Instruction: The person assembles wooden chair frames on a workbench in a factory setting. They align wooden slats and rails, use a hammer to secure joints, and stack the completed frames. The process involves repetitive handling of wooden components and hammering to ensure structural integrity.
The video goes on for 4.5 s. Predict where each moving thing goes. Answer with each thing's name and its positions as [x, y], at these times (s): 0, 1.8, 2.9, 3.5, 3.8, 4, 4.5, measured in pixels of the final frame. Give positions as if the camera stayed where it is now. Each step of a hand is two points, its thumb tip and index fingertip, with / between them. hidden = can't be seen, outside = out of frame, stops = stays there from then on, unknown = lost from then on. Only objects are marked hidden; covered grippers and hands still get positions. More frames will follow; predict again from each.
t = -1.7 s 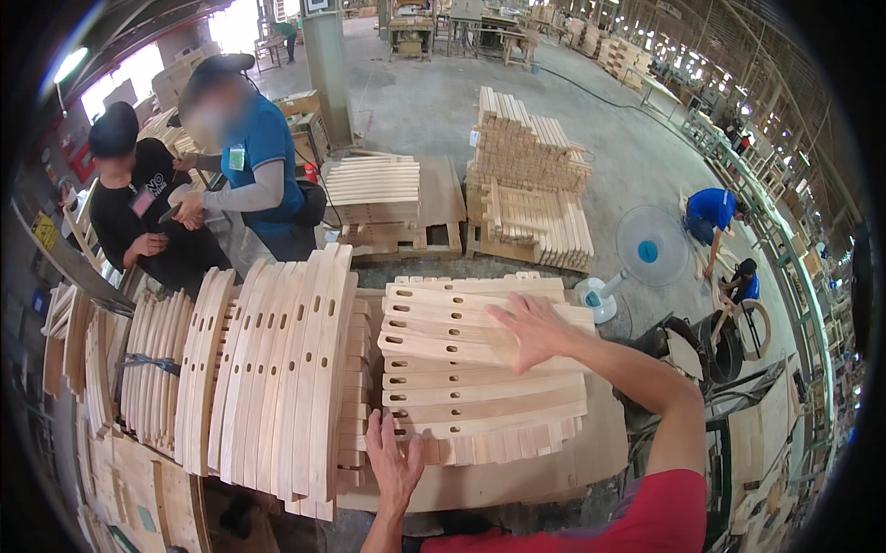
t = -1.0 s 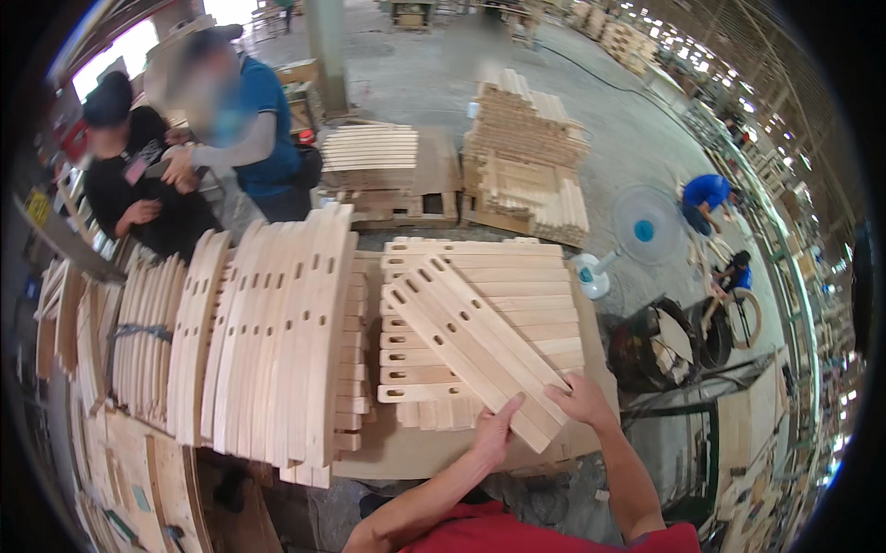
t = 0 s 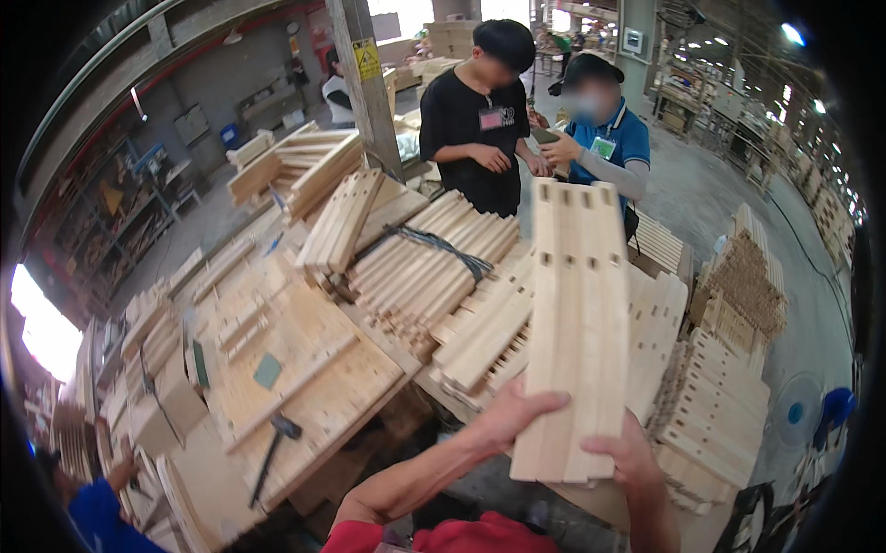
bunch of wooden legs with end slots: [577, 332] [364, 219] stops
small bunch of curved slotted slats: [491, 324] [491, 324] [521, 294] [248, 430] [215, 497] [211, 498] hidden
left hand: [568, 396]/[568, 376] [310, 221]/[302, 213] [524, 326]/[508, 274] [292, 498]/[243, 476] [245, 520]/[209, 511] [241, 520]/[209, 513] [224, 466]/[200, 453]
right hand: [585, 443]/[582, 396] [363, 236]/[396, 218] [492, 494]/[507, 474] [406, 488]/[410, 465] [330, 502]/[334, 482] [327, 501]/[333, 481] [343, 495]/[355, 476]

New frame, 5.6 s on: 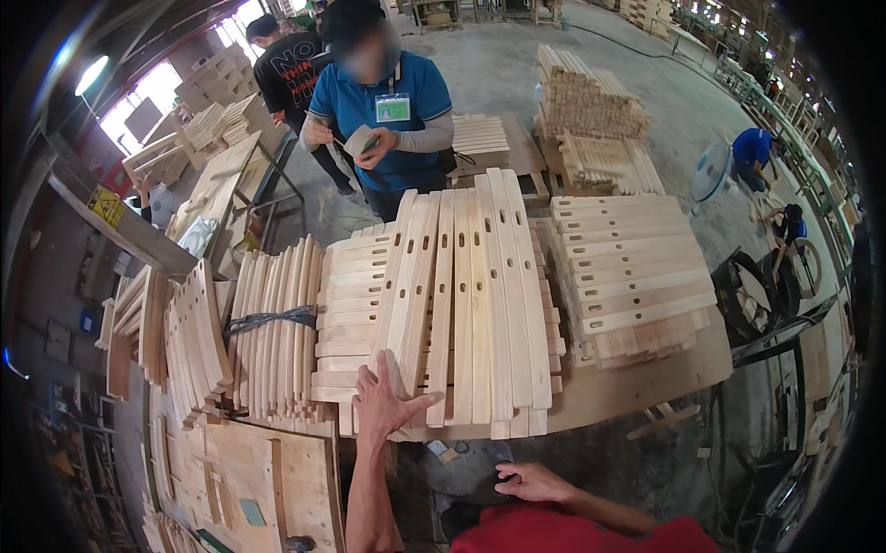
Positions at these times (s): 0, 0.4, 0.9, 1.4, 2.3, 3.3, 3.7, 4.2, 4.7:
bunch of four curved slotted slats: [422, 304] [420, 302] [433, 350] [402, 379] [410, 374] [406, 374] [410, 373] [320, 453] outside
left hand: [438, 403]/[382, 354] [441, 393]/[385, 345] [427, 448]/[368, 413] [406, 457]/[350, 423] [404, 446]/[386, 409] [402, 440]/[382, 406] [412, 432]/[408, 414] [378, 528]/[363, 509] outside
right hand: [496, 488]/[497, 465] [486, 494]/[487, 471] [438, 431]/[408, 436] [443, 417]/[409, 413] [444, 434]/[418, 430] [446, 439]/[420, 432] [442, 447]/[437, 425] [416, 541]/[395, 499] outside

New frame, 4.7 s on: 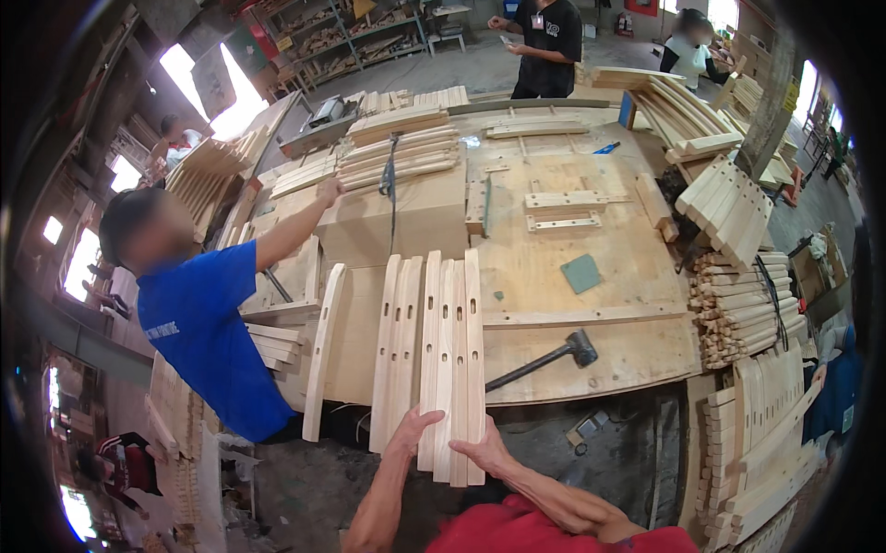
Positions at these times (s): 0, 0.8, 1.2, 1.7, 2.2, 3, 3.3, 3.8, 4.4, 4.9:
small bunch of curved slotted slats: [399, 350] [384, 344] [399, 343] [414, 275] stops
bunch of four curved slotted slats: [453, 364] [434, 364] [443, 367] [446, 362] [440, 359] [444, 286] stops
long curved slotted wooden slat: hidden [457, 355] [490, 315] [549, 271] [552, 256] [529, 222] [480, 221] [474, 228] [489, 233] [482, 227]
wooden leg with end slots: hidden hidden hidden hidden hidden hidden [684, 172] [651, 188] [640, 226] [640, 230]
left hand: [446, 411]/[447, 400] [398, 371]/[386, 363] [395, 350]/[392, 349] [471, 450]/[448, 433] [473, 457]/[454, 441] [537, 297]/[520, 275] [496, 281]/[480, 266] [485, 298]/[460, 281] [499, 295]/[480, 269] [493, 268]/[481, 244]
right hand: [450, 444]/[457, 415] [425, 430]/[449, 412] [472, 423]/[486, 407] [525, 382]/[533, 367] [561, 352]/[560, 334] [527, 278]/[523, 272] [628, 218]/[622, 223] [634, 220]/[629, 214] [636, 259]/[656, 253] [646, 267]/[666, 258]

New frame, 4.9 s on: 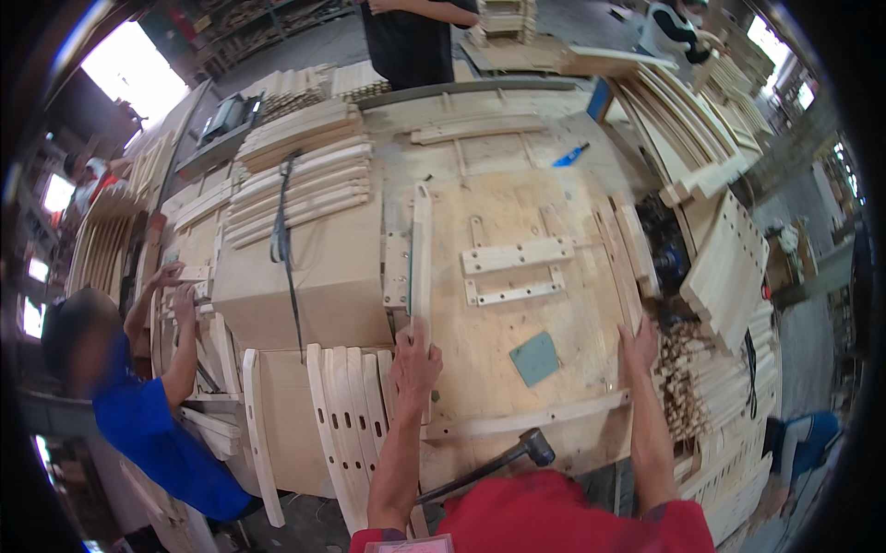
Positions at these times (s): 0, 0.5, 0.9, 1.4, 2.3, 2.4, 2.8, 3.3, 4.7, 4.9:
long curved slotted wooden slat: [419, 293] [425, 287] [435, 266] [433, 275] [428, 290] [429, 287] [432, 276] [435, 296] [425, 296] [431, 292]
wooden leg with end slots: [622, 279] [635, 294] stops
flat wooden cross rail: [478, 131] [478, 131] [483, 129] [496, 141] [524, 236] [524, 236] [541, 238] [528, 235] stops
round wooden stretcher rod: hidden hidden hidden hidden hidden hidden hidden [728, 406] [561, 320] [555, 285]
left hand: [436, 348]/[420, 318] [437, 360]/[425, 333] [439, 371]/[435, 336] [440, 364]/[431, 340] [439, 357]/[428, 329] [440, 356]/[430, 328] [442, 353]/[425, 324] [454, 372]/[433, 345] [444, 361]/[424, 332] [444, 368]/[432, 338]
right hand: [624, 326]/[647, 312] [567, 243]/[582, 212] [500, 138]/[492, 117] [519, 152]/[512, 138] [515, 242]/[498, 231] [510, 237]/[497, 230] [507, 230]/[508, 229] [709, 412]/[716, 422] [548, 338]/[551, 307] [531, 302]/[532, 286]

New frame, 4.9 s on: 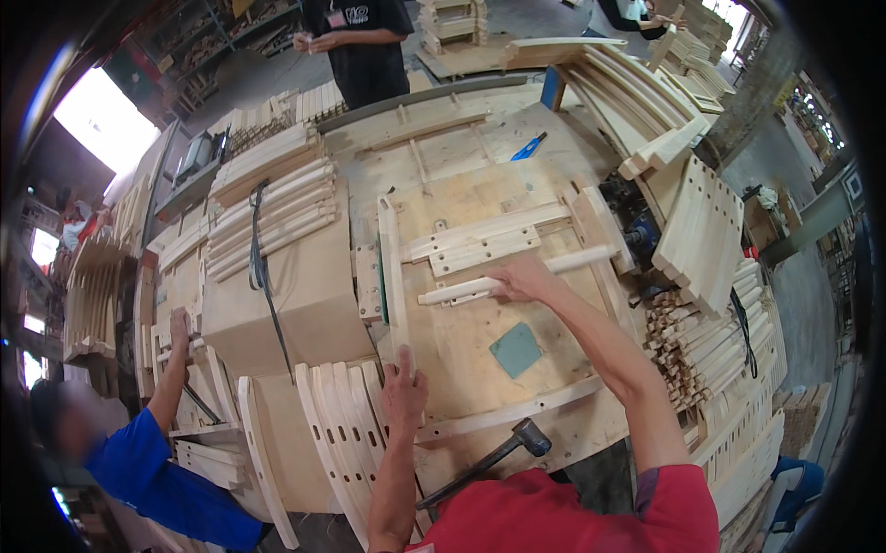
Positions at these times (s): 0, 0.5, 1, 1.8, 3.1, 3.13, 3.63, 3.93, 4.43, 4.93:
wooden leg with end slots: [599, 265] [599, 265] [599, 265] [599, 265] [588, 271] [589, 271] [590, 267] [590, 265] [592, 266] [581, 261]
flat wooden cross rail: [487, 229] [487, 229] [487, 229] [487, 229] [471, 241] stops
round wooden stretcher rod: [518, 275] [496, 281] [494, 282] [488, 281] [489, 283] [489, 283] [490, 282] [490, 281] [493, 281] [487, 276]
left hand: [420, 374]/[403, 346] [416, 380]/[401, 351] [418, 382]/[402, 353] [420, 360]/[400, 334] [533, 228]/[524, 209] [532, 228]/[523, 209] [561, 266]/[553, 257] [561, 267]/[553, 257] [561, 268]/[552, 260] [503, 220]/[487, 206]
right hand: [495, 295]/[493, 280] [451, 298]/[449, 289] [437, 309]/[440, 296] [488, 294]/[498, 280] [599, 327]/[616, 306] [598, 326]/[614, 306] [599, 328]/[616, 307] [599, 329]/[616, 308] [601, 331]/[617, 310] [593, 330]/[610, 304]

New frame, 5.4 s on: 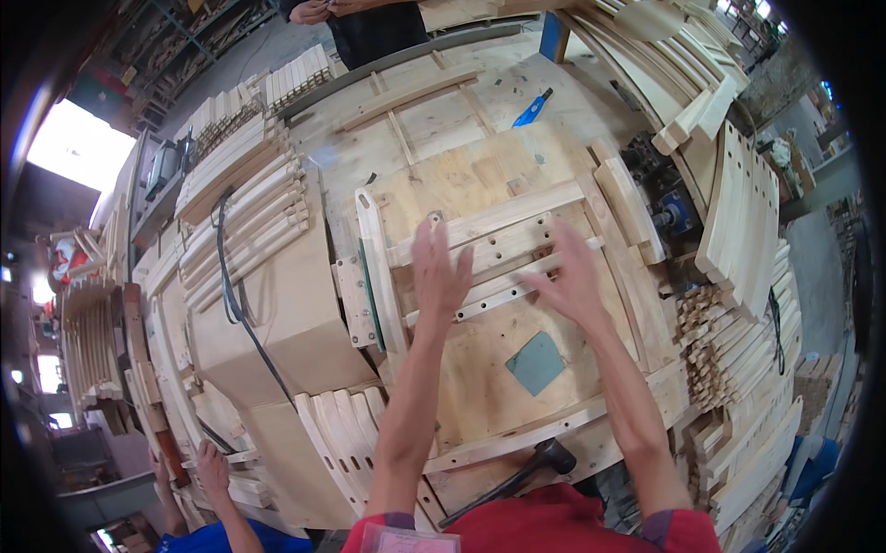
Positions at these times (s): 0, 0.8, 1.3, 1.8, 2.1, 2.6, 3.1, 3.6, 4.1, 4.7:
long curved slotted wooden slat: [388, 307] [406, 307] [392, 315] [392, 316] [392, 314] [392, 312] [391, 309] [406, 316] [396, 312] [395, 321]
flat wooden cross rail: [487, 220] [514, 225] [498, 221] [494, 223] [493, 223] [489, 224] [487, 228] [495, 216] [489, 220] [489, 226]
left hand: [468, 246]/[441, 223] [441, 395]/[406, 370] [429, 402]/[392, 377] [426, 402]/[390, 378] [425, 403]/[389, 378] [428, 401]/[390, 378] [429, 404]/[392, 381] [435, 399]/[397, 376] [428, 402]/[394, 381] [517, 479]/[513, 468]
right hand: [524, 276]/[551, 222] [439, 275]/[432, 229] [428, 277]/[424, 238] [427, 276]/[418, 239] [430, 276]/[418, 240] [428, 276]/[411, 237] [423, 280]/[409, 237] [427, 279]/[414, 235] [427, 264]/[411, 235] [424, 283]/[405, 244]

